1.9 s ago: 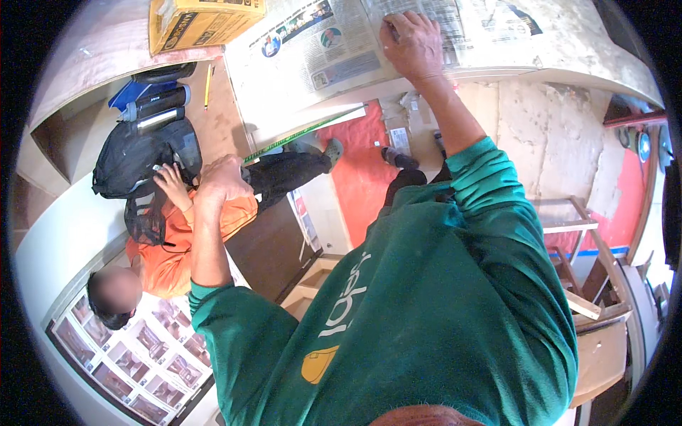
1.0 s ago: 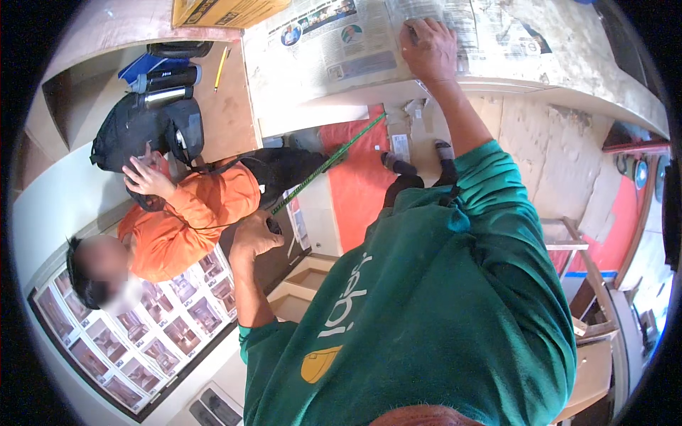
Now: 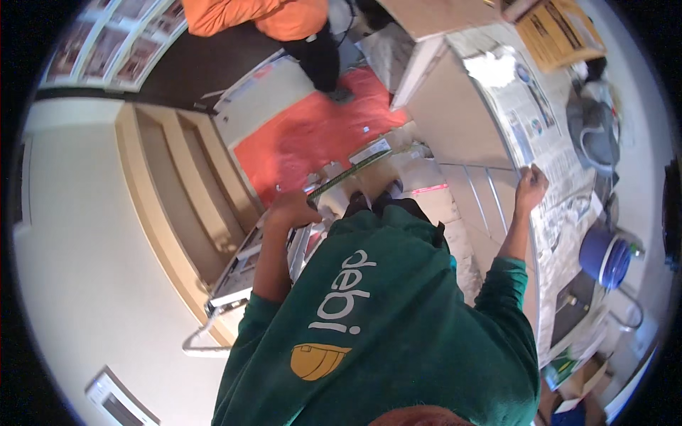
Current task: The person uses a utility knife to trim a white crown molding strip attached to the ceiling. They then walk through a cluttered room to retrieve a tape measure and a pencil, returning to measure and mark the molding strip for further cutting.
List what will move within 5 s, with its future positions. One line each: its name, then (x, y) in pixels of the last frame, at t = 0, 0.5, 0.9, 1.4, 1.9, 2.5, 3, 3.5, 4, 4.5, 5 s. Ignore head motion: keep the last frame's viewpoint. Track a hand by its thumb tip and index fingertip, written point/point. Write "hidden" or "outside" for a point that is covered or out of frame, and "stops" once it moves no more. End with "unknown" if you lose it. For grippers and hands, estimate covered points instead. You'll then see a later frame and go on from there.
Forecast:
black tape measure with green blade: (309, 204) (320, 216) (353, 276) (400, 306) (388, 323) (381, 319) (380, 331) (377, 340) (379, 338) (374, 332) (373, 321)
left hand: (314, 220)/(302, 210) (331, 232)/(320, 226) (370, 285)/(356, 279) (412, 311)/(401, 307) (400, 328)/(390, 321) (395, 325)/(384, 315) (391, 338)/(379, 326) (391, 344)/(365, 328) (389, 336)/(376, 323) (379, 322)/(372, 314) (380, 313)/(373, 302)
right hand: (529, 168)/(534, 165) (514, 173)/(526, 163) (508, 165)/(509, 159) (499, 170)/(496, 163) (453, 244)/(449, 236) (423, 243)/(422, 235) (384, 247)/(386, 252) (380, 265)/(379, 263) (385, 275)/(379, 272) (394, 296)/(386, 291) (408, 306)/(401, 299)

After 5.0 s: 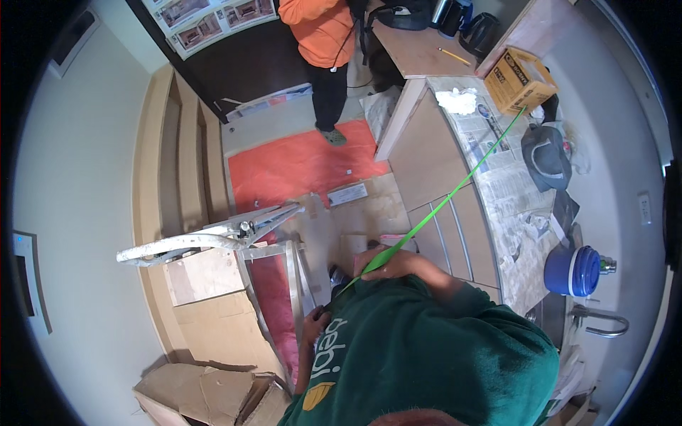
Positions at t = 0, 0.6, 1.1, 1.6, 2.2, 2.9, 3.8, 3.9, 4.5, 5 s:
black tape measure with green blade: (323, 312) (336, 286) (362, 269) (393, 262) (451, 283) (484, 300) (420, 254) (398, 248) (403, 242) (498, 185)
left hand: (330, 314)/(325, 307) (340, 290)/(334, 276) (353, 252)/(365, 247) (379, 241)/(384, 240) (364, 170)/(369, 167) (295, 192)/(300, 189) (359, 207)/(367, 208) (366, 220)/(369, 216) (330, 268)/(329, 265) (307, 278)/(308, 282)
right hand: (366, 279)/(359, 274) (377, 236)/(375, 229) (362, 262)/(353, 257) (391, 258)/(391, 258) (434, 289)/(441, 282) (470, 305)/(470, 301) (413, 264)/(420, 249) (392, 256)/(398, 238) (398, 242)/(399, 240) (491, 184)/(503, 179)

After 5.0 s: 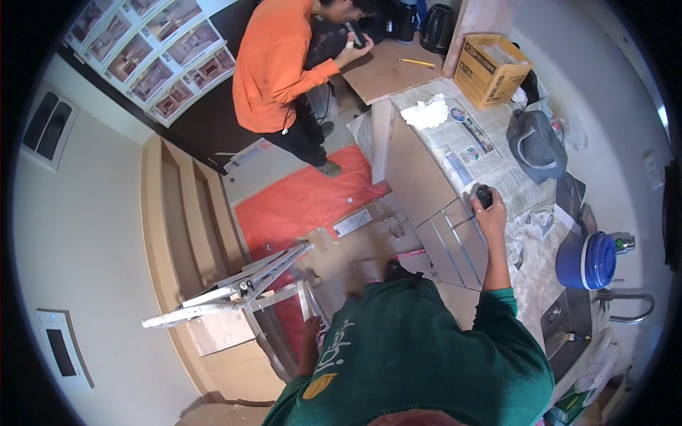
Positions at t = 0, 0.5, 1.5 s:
black tape measure with green blade: (484, 196) (492, 183) (502, 219)
left hand: (319, 314)/(321, 317) (332, 286)/(331, 283) (411, 207)/(412, 206)
right hand: (474, 197)/(489, 188) (484, 189)/(501, 174) (495, 215)/(514, 216)

